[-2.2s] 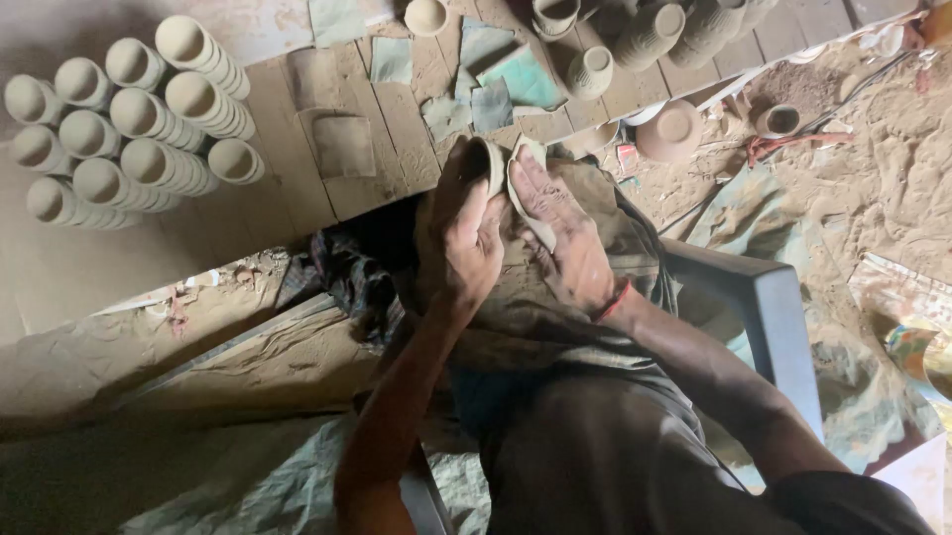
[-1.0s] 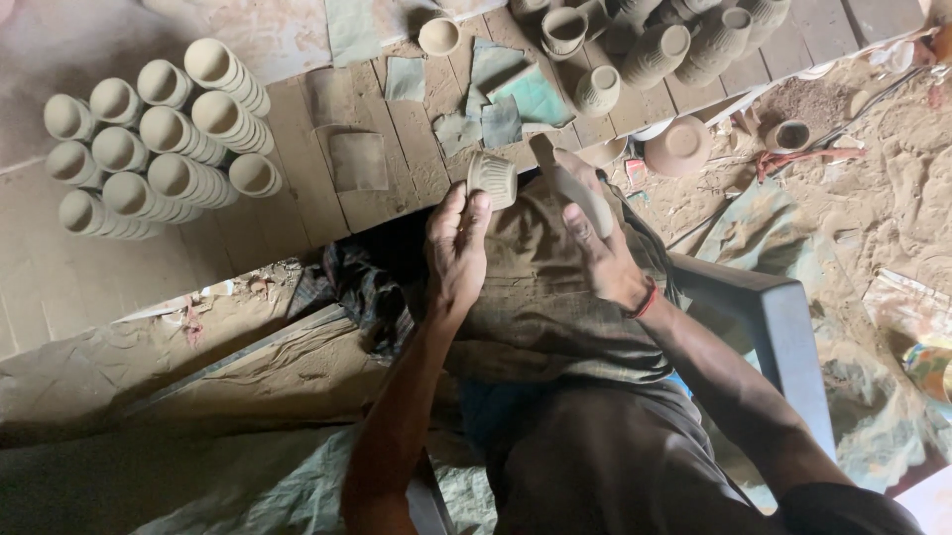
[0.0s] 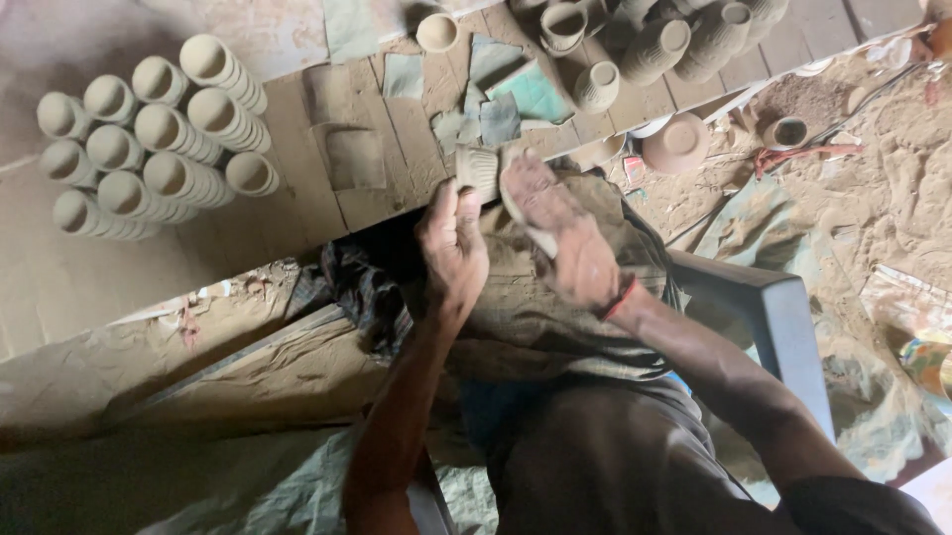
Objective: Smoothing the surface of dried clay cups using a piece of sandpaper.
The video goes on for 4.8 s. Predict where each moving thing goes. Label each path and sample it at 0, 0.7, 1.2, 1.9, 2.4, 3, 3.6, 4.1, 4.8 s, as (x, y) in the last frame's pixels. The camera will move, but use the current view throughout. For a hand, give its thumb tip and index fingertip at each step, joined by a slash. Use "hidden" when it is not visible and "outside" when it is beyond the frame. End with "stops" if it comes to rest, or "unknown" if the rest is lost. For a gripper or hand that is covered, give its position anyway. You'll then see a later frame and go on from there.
small ribbed clay cup: (478, 172) (504, 185) (509, 188) (495, 183) (506, 184) (498, 182) (500, 186) stops
worn piece of sandpaper: (525, 202) (547, 204) (556, 212) (537, 184) (530, 222) (537, 226) (525, 234) (532, 229) (524, 234)
left hand: (470, 198)/(462, 177) (502, 205)/(491, 187) (519, 212)/(510, 197) (486, 196)/(481, 185) (495, 209)/(482, 194) (487, 200)/(479, 185) (490, 202)/(490, 190) (490, 209)/(496, 194) (495, 212)/(486, 199)
right hand: (533, 239)/(502, 192) (563, 207)/(530, 158) (592, 182)/(549, 166) (529, 229)/(520, 182) (532, 194)/(527, 167) (559, 183)/(549, 166) (518, 215)/(528, 184) (541, 203)/(534, 167) (515, 206)/(535, 192)

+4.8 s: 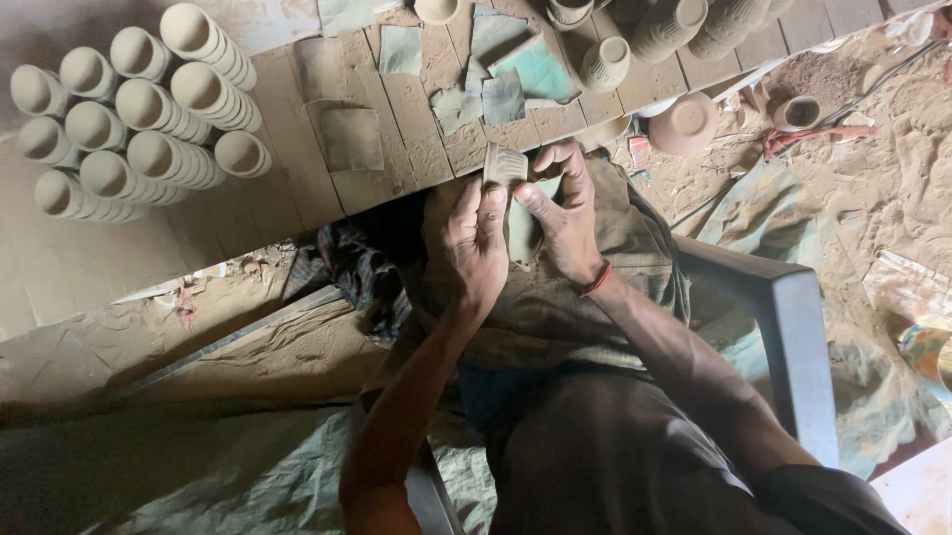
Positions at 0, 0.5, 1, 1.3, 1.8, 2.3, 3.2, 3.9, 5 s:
worn piece of sandpaper: (527, 218) (521, 222) (538, 212) (554, 217) (533, 209) (548, 218) (520, 233) (525, 226) (534, 222)
left hand: (496, 195)/(487, 180) (500, 196)/(498, 185) (497, 197)/(506, 195) (489, 195)/(493, 183) (501, 200)/(510, 189) (499, 204)/(506, 190) (498, 201)/(502, 184) (496, 209)/(507, 200) (514, 204)/(514, 204)
right hand: (517, 189)/(539, 173) (528, 173)/(531, 179) (514, 214)/(532, 167) (569, 182)/(549, 126) (537, 190)/(533, 151) (575, 169)/(553, 167) (521, 188)/(530, 165) (527, 222)/(509, 168) (535, 163)/(525, 136)

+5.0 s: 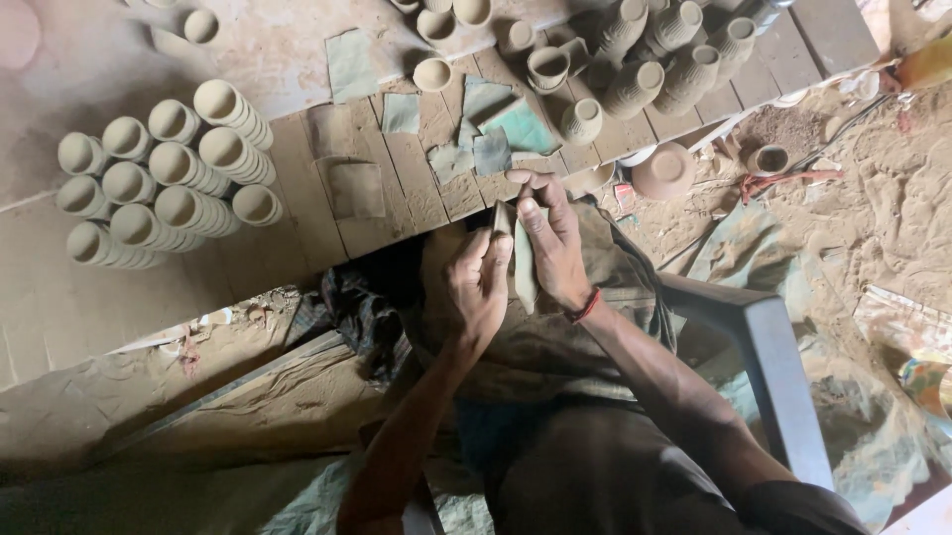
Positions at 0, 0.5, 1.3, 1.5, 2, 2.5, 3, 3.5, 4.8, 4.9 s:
small ribbed clay cup: (504, 220) (484, 217) (494, 214) (483, 212) (496, 212) (496, 214) (495, 208) (485, 203) (459, 189) (449, 190)
worn piece of sandpaper: (524, 253) (519, 220) (524, 231) (570, 202) (536, 243) (546, 224) (539, 241) (526, 239) (508, 260) (529, 245)
left hand: (505, 238)/(505, 238) (491, 232)/(494, 222) (490, 228)/(495, 212) (465, 218)/(482, 206) (503, 234)/(498, 220) (489, 237)/(476, 217) (495, 233)/(491, 218) (493, 223)/(488, 214) (452, 209)/(455, 196) (438, 210)/(447, 203)
right hand: (522, 202)/(512, 180) (503, 226)/(551, 158) (537, 251)/(507, 196) (567, 219)/(561, 169) (517, 273)/(522, 205) (545, 243)/(532, 194) (531, 263)/(525, 206) (521, 264)/(514, 205) (507, 274)/(486, 224) (531, 267)/(514, 202)

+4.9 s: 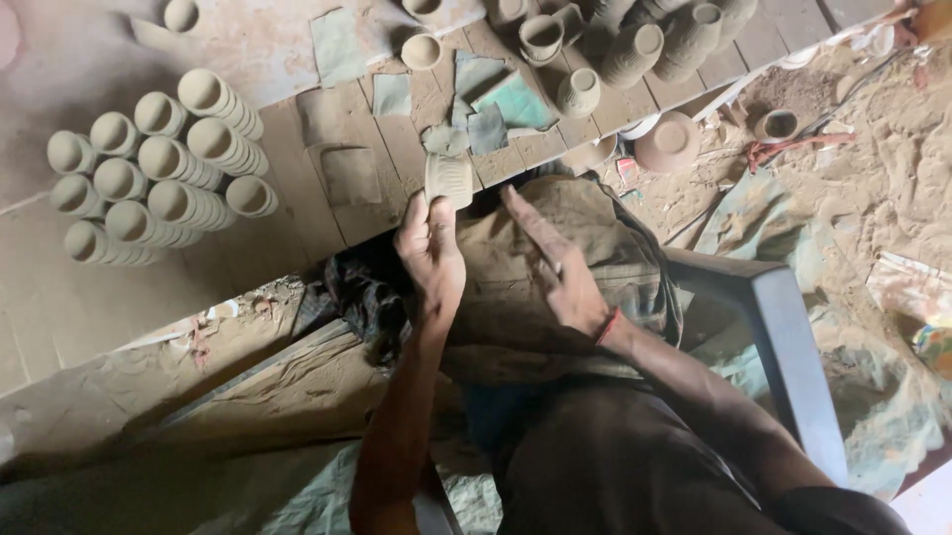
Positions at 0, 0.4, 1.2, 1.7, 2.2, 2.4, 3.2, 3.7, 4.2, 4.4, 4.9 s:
small ribbed clay cup: (449, 180) (480, 185) (474, 186) (472, 185) (479, 193) (458, 183) (485, 184) (483, 190) (513, 196) (486, 190) (481, 178)
worn piece of sandpaper: (531, 235) (528, 228) (513, 206) (536, 193) (512, 200) (499, 201) (545, 182) (514, 205) (539, 178) (546, 187) (548, 202)
left hand: (438, 201)/(448, 194) (473, 209)/(475, 193) (479, 208)/(475, 191) (466, 204)/(468, 198) (488, 214)/(481, 198) (468, 202)/(465, 183) (467, 205)/(478, 186) (494, 213)/(489, 201) (501, 220)/(495, 205) (455, 203)/(475, 174) (454, 201)/(472, 174)
right hand: (533, 257)/(515, 191) (531, 257)/(518, 185) (513, 234)/(501, 161) (531, 218)/(526, 172) (514, 234)/(500, 149) (499, 237)/(481, 170) (561, 222)/(546, 164) (514, 231)/(502, 170) (549, 219)/(524, 160) (550, 225)/(544, 167) (551, 222)/(543, 176)

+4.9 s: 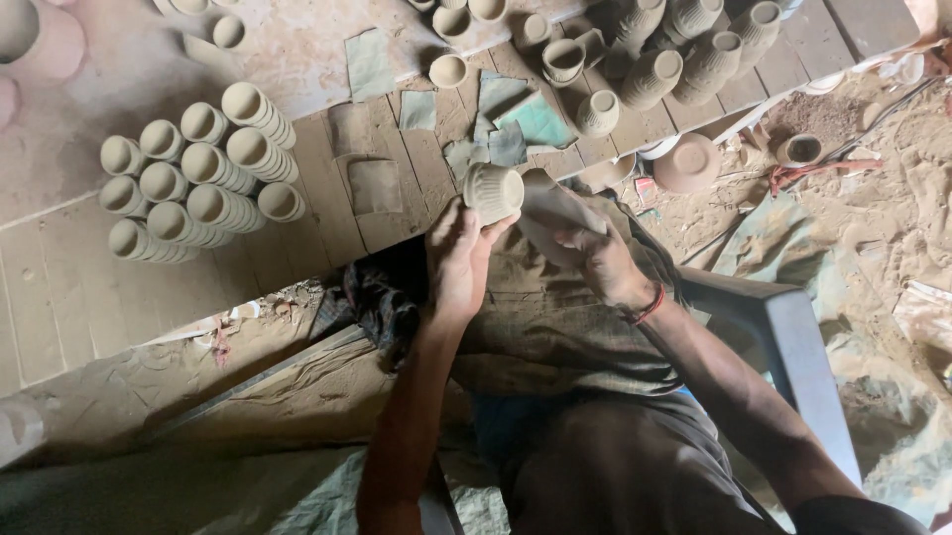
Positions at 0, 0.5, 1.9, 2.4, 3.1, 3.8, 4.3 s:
worn piece of sandpaper: (559, 217) (556, 207) (552, 232) (513, 223) (515, 216) (546, 214) (528, 202)
left hand: (468, 214)/(486, 189) (504, 233)/(497, 195) (492, 237)/(491, 217) (489, 231)/(483, 212) (487, 214)/(481, 199) (478, 215)/(485, 190) (502, 226)/(496, 205)
right hand: (562, 236)/(555, 193) (553, 245)/(541, 180) (558, 267)/(547, 193) (527, 259)/(508, 189) (536, 254)/(506, 179) (556, 252)/(544, 176) (549, 237)/(522, 161)

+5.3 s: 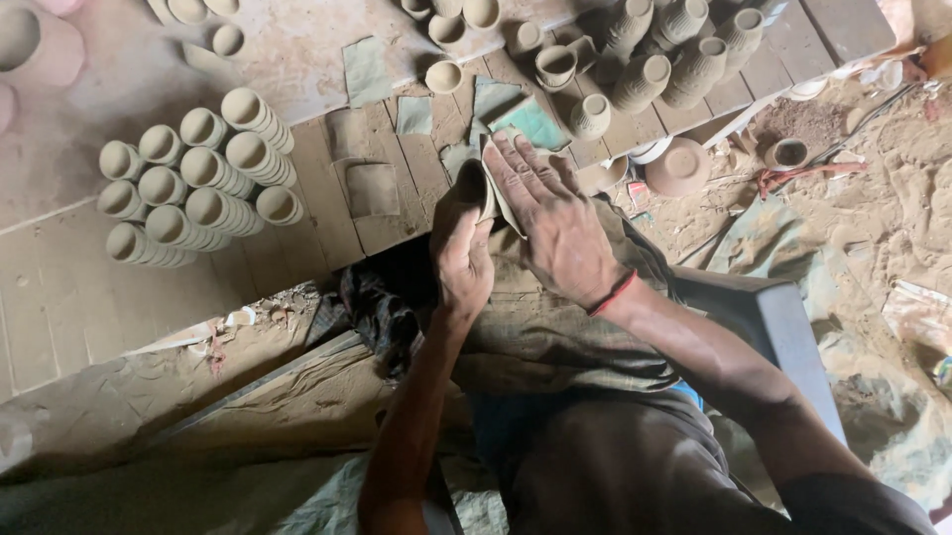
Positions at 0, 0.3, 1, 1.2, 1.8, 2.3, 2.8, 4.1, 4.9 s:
small ribbed clay cup: (479, 189) (474, 183) (485, 184) (480, 183) (456, 179) (489, 208) (484, 188) (483, 194) (489, 197)
worn piece of sandpaper: (504, 184) (507, 183) (534, 193) (507, 199) (495, 212) (517, 204) (522, 210) (509, 200) (514, 199)
left hand: (481, 220)/(480, 203) (484, 211)/(480, 189) (469, 214)/(461, 199) (480, 213)/(482, 192) (460, 209)/(464, 180) (508, 222)/(503, 192) (478, 214)/(479, 186) (492, 228)/(487, 191) (493, 227)/(491, 187)
right hand: (523, 224)/(494, 143) (510, 217)/(500, 143) (546, 241)/(522, 159) (518, 248)/(496, 169) (494, 248)/(485, 182) (504, 232)/(492, 160) (535, 251)/(510, 178) (500, 226)/(492, 158) (504, 216)/(494, 156)

